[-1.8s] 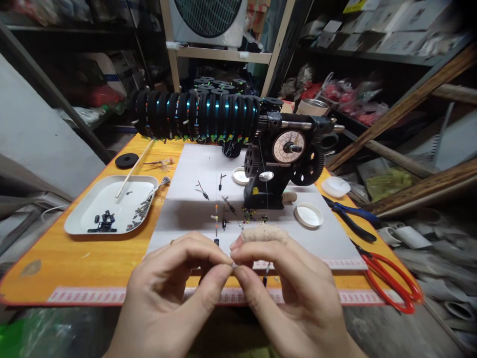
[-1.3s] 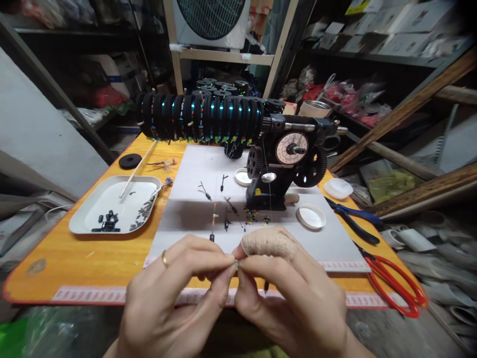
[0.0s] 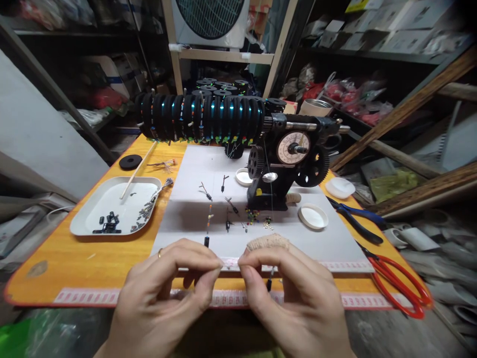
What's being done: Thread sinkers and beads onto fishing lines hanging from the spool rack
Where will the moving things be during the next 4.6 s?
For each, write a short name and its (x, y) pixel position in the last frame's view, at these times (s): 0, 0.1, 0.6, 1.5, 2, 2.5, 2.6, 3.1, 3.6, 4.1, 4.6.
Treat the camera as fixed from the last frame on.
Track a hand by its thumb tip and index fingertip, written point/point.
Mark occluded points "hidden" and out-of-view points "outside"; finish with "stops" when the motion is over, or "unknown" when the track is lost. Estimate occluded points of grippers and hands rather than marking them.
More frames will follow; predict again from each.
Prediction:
fishing line rig with black sinker and orange beads: (206, 241) (210, 240) (212, 240) (222, 247) (223, 230) (231, 231) (237, 228) (241, 231) (244, 233) (249, 233) (251, 230)
left hand: (207, 271)/(218, 274) (212, 269)/(217, 275) (210, 279)/(222, 281) (224, 287)/(225, 294) (200, 284)/(218, 283) (206, 263)/(214, 267) (206, 262)/(215, 268) (213, 258)/(218, 267) stops
right hand: (248, 271)/(241, 271) (248, 271)/(243, 273) (241, 274)/(235, 279) (249, 285)/(230, 277) (243, 281)/(238, 286) (243, 261)/(236, 263) (244, 261)/(237, 262) (250, 261)/(245, 263) (259, 261)/(251, 261) (262, 263)/(256, 261) (261, 266)/(259, 264)

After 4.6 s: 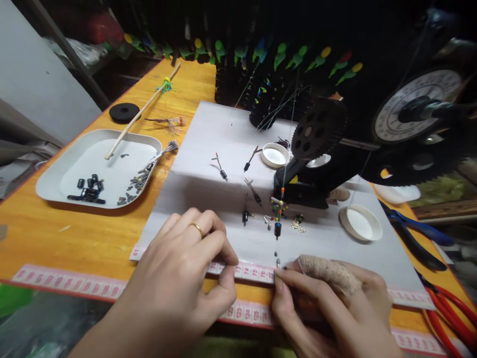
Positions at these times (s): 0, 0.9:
fishing line rig with black sinker and orange beads: (277, 229) (256, 270)
right hand: (283, 276)/(282, 275) outside

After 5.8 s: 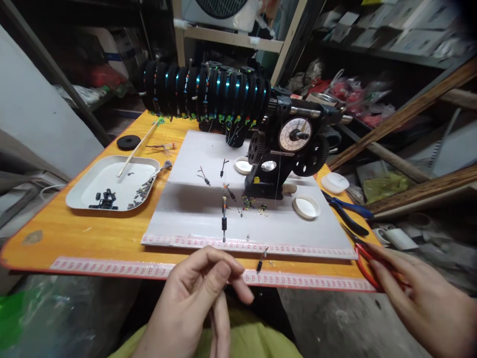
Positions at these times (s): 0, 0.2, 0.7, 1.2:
fishing line rig with black sinker and orange beads: (224, 224) (227, 225) (219, 228) (235, 195)
red-handled scissors: (373, 265) (377, 264) (402, 261) (402, 261)
left hand: (233, 257)/(240, 277) (240, 274)/(242, 292) (227, 235)/(234, 243) (212, 244)/(229, 247)
right hand: (380, 265)/(364, 248) (319, 250)/(308, 236) (212, 213)/(212, 229) (227, 203)/(223, 221)

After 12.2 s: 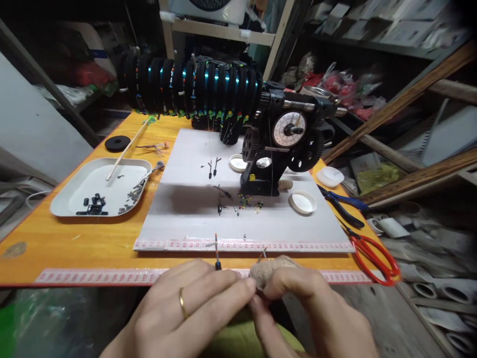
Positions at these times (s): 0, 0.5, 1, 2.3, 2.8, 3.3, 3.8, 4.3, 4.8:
fishing line rig with black sinker and forked top: (218, 265) (211, 264) (204, 252) (203, 237) (195, 233) (184, 235) (199, 241) (190, 237) (198, 241)
right hand: (265, 297)/(270, 304) (246, 290)/(267, 269) unknown

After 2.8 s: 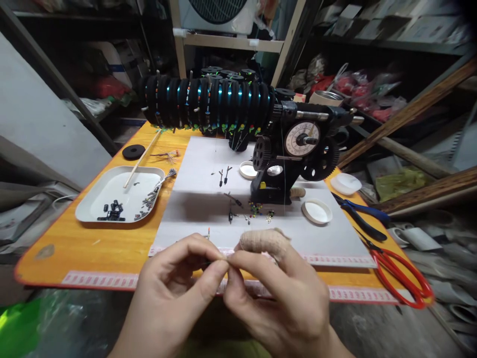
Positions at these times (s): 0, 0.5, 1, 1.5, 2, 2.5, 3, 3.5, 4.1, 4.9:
fishing line rig with black sinker and forked top: (209, 244) (198, 245) (213, 253) (203, 248) (212, 251) (217, 260) (223, 258) (224, 253) (234, 250) (230, 233)
left hand: (225, 260)/(223, 271) (214, 274)/(229, 273) (227, 267)/(215, 271) (222, 267)/(218, 275) (212, 276)/(218, 272) (215, 272)/(219, 282) (221, 276)/(220, 283) (225, 275)/(223, 281) (232, 264)/(227, 269) (216, 251)/(222, 255)
right hand: (240, 262)/(230, 268) (241, 268)/(231, 281) (230, 266)/(217, 268) (234, 270)/(223, 266) (240, 270)/(234, 276) (238, 278)/(230, 285) (234, 280)/(235, 300) (247, 277)/(232, 271) (247, 266)/(237, 267) (251, 251)/(247, 252)

